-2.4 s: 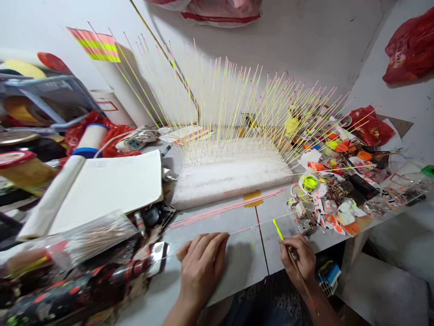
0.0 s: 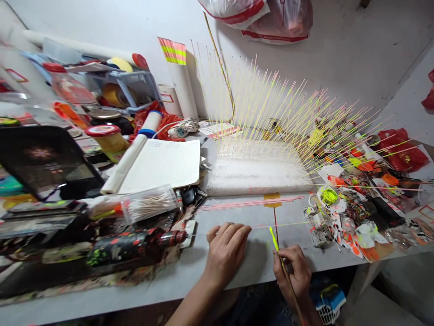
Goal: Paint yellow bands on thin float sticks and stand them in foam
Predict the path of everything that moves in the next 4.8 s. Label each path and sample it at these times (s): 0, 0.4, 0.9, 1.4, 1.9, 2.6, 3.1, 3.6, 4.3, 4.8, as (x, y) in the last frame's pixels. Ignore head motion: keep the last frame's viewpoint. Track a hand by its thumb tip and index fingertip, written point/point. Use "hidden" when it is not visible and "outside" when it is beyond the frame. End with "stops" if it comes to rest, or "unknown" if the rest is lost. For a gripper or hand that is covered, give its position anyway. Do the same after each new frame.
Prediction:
paintbrush with neon yellow tip: (285, 271) (285, 270) (282, 277) (272, 276) (274, 273) (270, 274) (266, 276) (257, 276) (262, 274) (244, 283)
thin pink and yellow float stick: (256, 227) (256, 227) (254, 228) (244, 230) (244, 229) (244, 230) (243, 231) (242, 231) (242, 232) (237, 234)
left hand: (244, 231)/(251, 230) (245, 231)/(251, 231) (242, 231)/(248, 232) (229, 233)/(236, 233) (228, 234)/(237, 233) (227, 234)/(236, 233) (226, 234)/(236, 234) (226, 234)/(235, 234) (224, 235)/(235, 234) (209, 240)/(220, 236)
right hand: (279, 257)/(276, 257) (279, 255)/(276, 256) (276, 263)/(274, 265) (266, 260)/(262, 260) (269, 257)/(266, 258) (265, 259)/(261, 260) (262, 264)/(258, 266) (252, 261)/(247, 263) (256, 264)/(253, 265) (240, 268)/(234, 269)

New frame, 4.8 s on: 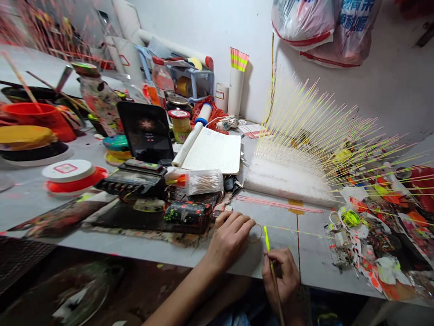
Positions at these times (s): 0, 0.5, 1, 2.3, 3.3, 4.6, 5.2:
paintbrush with neon yellow tip: (273, 273) (273, 270) (274, 268) (261, 266) (326, 275) (366, 282) (374, 223)
thin pink and yellow float stick: (271, 227) (270, 226) (270, 227) (265, 226) (333, 133) hidden hidden
left hand: (247, 225)/(256, 225) (249, 225)/(255, 225) (247, 225)/(255, 226) (239, 224)/(247, 225) (312, 195)/(310, 197) (289, 204)/(287, 203) (268, 198)/(264, 201)
right hand: (270, 259)/(266, 258) (269, 256)/(266, 256) (271, 261)/(267, 260) (259, 255)/(255, 255) (321, 269)/(322, 270) (357, 267)/(356, 267) (357, 210)/(359, 216)

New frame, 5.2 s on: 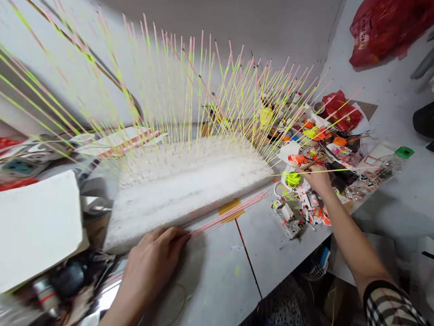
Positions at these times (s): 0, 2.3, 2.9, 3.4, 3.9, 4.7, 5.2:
paintbrush with neon yellow tip: (313, 172) hidden hidden (349, 215) (324, 258) (306, 257) (307, 255)
thin pink and yellow float stick: (216, 224) (226, 286) (232, 284) (204, 287) (223, 260) (224, 254) (225, 253)
left hand: (184, 233)/(185, 239) (206, 297)/(221, 287) (204, 303)/(219, 291) (180, 306)/(199, 295) (205, 277)/(212, 272) (204, 275)/(208, 268) (203, 277)/(208, 268)

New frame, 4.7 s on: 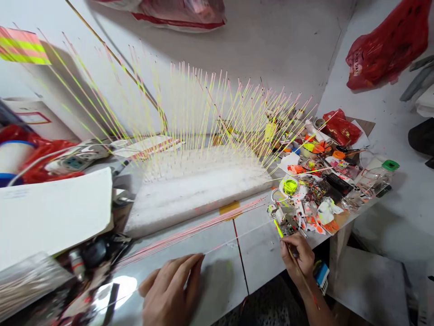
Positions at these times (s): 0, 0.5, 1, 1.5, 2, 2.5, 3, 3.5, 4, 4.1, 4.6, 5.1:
paintbrush with neon yellow tip: (294, 260) (295, 258) (290, 264) (283, 265) (287, 265) (274, 274) (275, 272) (263, 283) (261, 284) (262, 283) (252, 291) (249, 290)
thin pink and yellow float stick: (218, 247) (220, 247) (219, 248) (217, 249) (218, 250) (214, 252) (215, 252) (213, 254) (209, 257) (210, 256) (208, 258) (208, 259)
left hand: (199, 262)/(203, 257) (198, 264)/(203, 258) (197, 263)/(203, 259) (196, 264)/(203, 260) (196, 265)/(204, 260) (193, 265)/(202, 261) (195, 265)/(202, 262) (194, 265)/(201, 263) (193, 267)/(202, 263) (193, 268)/(202, 264) (190, 270)/(201, 264) (190, 271)/(202, 267)
right hand: (284, 242)/(282, 243) (285, 241)/(283, 241) (280, 248)/(278, 249) (273, 250)/(271, 250) (277, 249)/(275, 249) (263, 258)/(260, 260) (265, 257)/(263, 256) (254, 268)/(250, 271) (252, 265)/(248, 268) (253, 265)/(250, 267) (244, 277)/(238, 281) (240, 276)/(236, 278)

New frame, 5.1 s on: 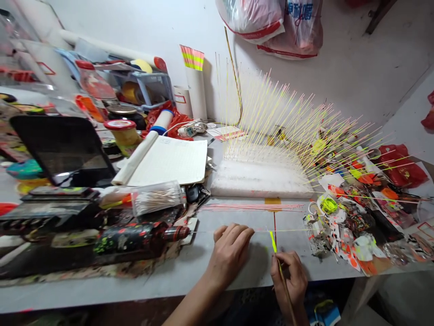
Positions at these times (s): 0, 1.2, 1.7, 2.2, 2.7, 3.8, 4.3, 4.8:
paintbrush with neon yellow tip: (282, 275) (271, 275) (276, 279) (281, 278) (281, 277) (256, 280) (260, 279) (244, 285)
thin pink and yellow float stick: (259, 232) (256, 233) (256, 232) (253, 231) (254, 231) (246, 233) stops
left hand: (246, 234)/(254, 235) (246, 235)/(254, 236) (244, 234)/(253, 236) (229, 234)/(236, 233) (232, 233)/(237, 234) (229, 236)/(237, 236) (229, 237)/(237, 236) (215, 237)/(225, 236)
right hand: (276, 260)/(273, 259) (265, 261)/(262, 262) (271, 267)/(268, 268) (276, 261)/(274, 261) (275, 259)/(272, 258) (251, 262)/(246, 262) (255, 263)/(250, 263) (241, 272)/(234, 271)

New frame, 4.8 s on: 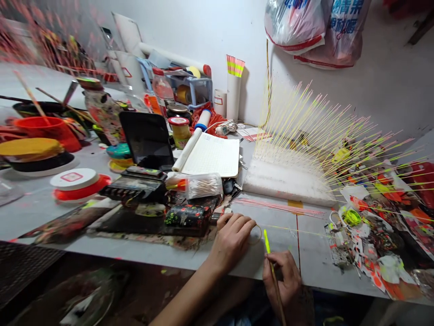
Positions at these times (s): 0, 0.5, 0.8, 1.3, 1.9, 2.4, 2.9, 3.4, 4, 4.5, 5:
paintbrush with neon yellow tip: (274, 274) (271, 270) (274, 269) (259, 273) (258, 269) (260, 271) (295, 305) (339, 276) (338, 275) (366, 288) (383, 225)
thin pink and yellow float stick: (273, 227) (269, 228) (270, 228) (267, 227) (265, 227) (265, 227) (332, 226) (356, 206) (351, 209) hidden hidden
thin pink float stick: hidden hidden hidden hidden hidden hidden hidden hidden hidden (292, 207) (278, 205)
left hand: (250, 227)/(257, 227) (248, 227)/(255, 228) (246, 228)/(255, 228) (238, 226)/(246, 226) (237, 226)/(246, 226) (238, 227)/(247, 225) (267, 221)/(272, 223) (318, 194)/(318, 196) (314, 195)/(314, 198) (296, 204)/(297, 203) (268, 201)/(263, 204)
right hand: (270, 262)/(265, 260) (267, 256)/(263, 254) (270, 257)/(266, 255) (256, 260)/(251, 258) (255, 255)/(250, 254) (258, 262)/(252, 261) (292, 290)/(291, 302) (334, 271)/(336, 271) (334, 269)/(335, 269) (356, 271)/(358, 272) (376, 217)/(372, 220)

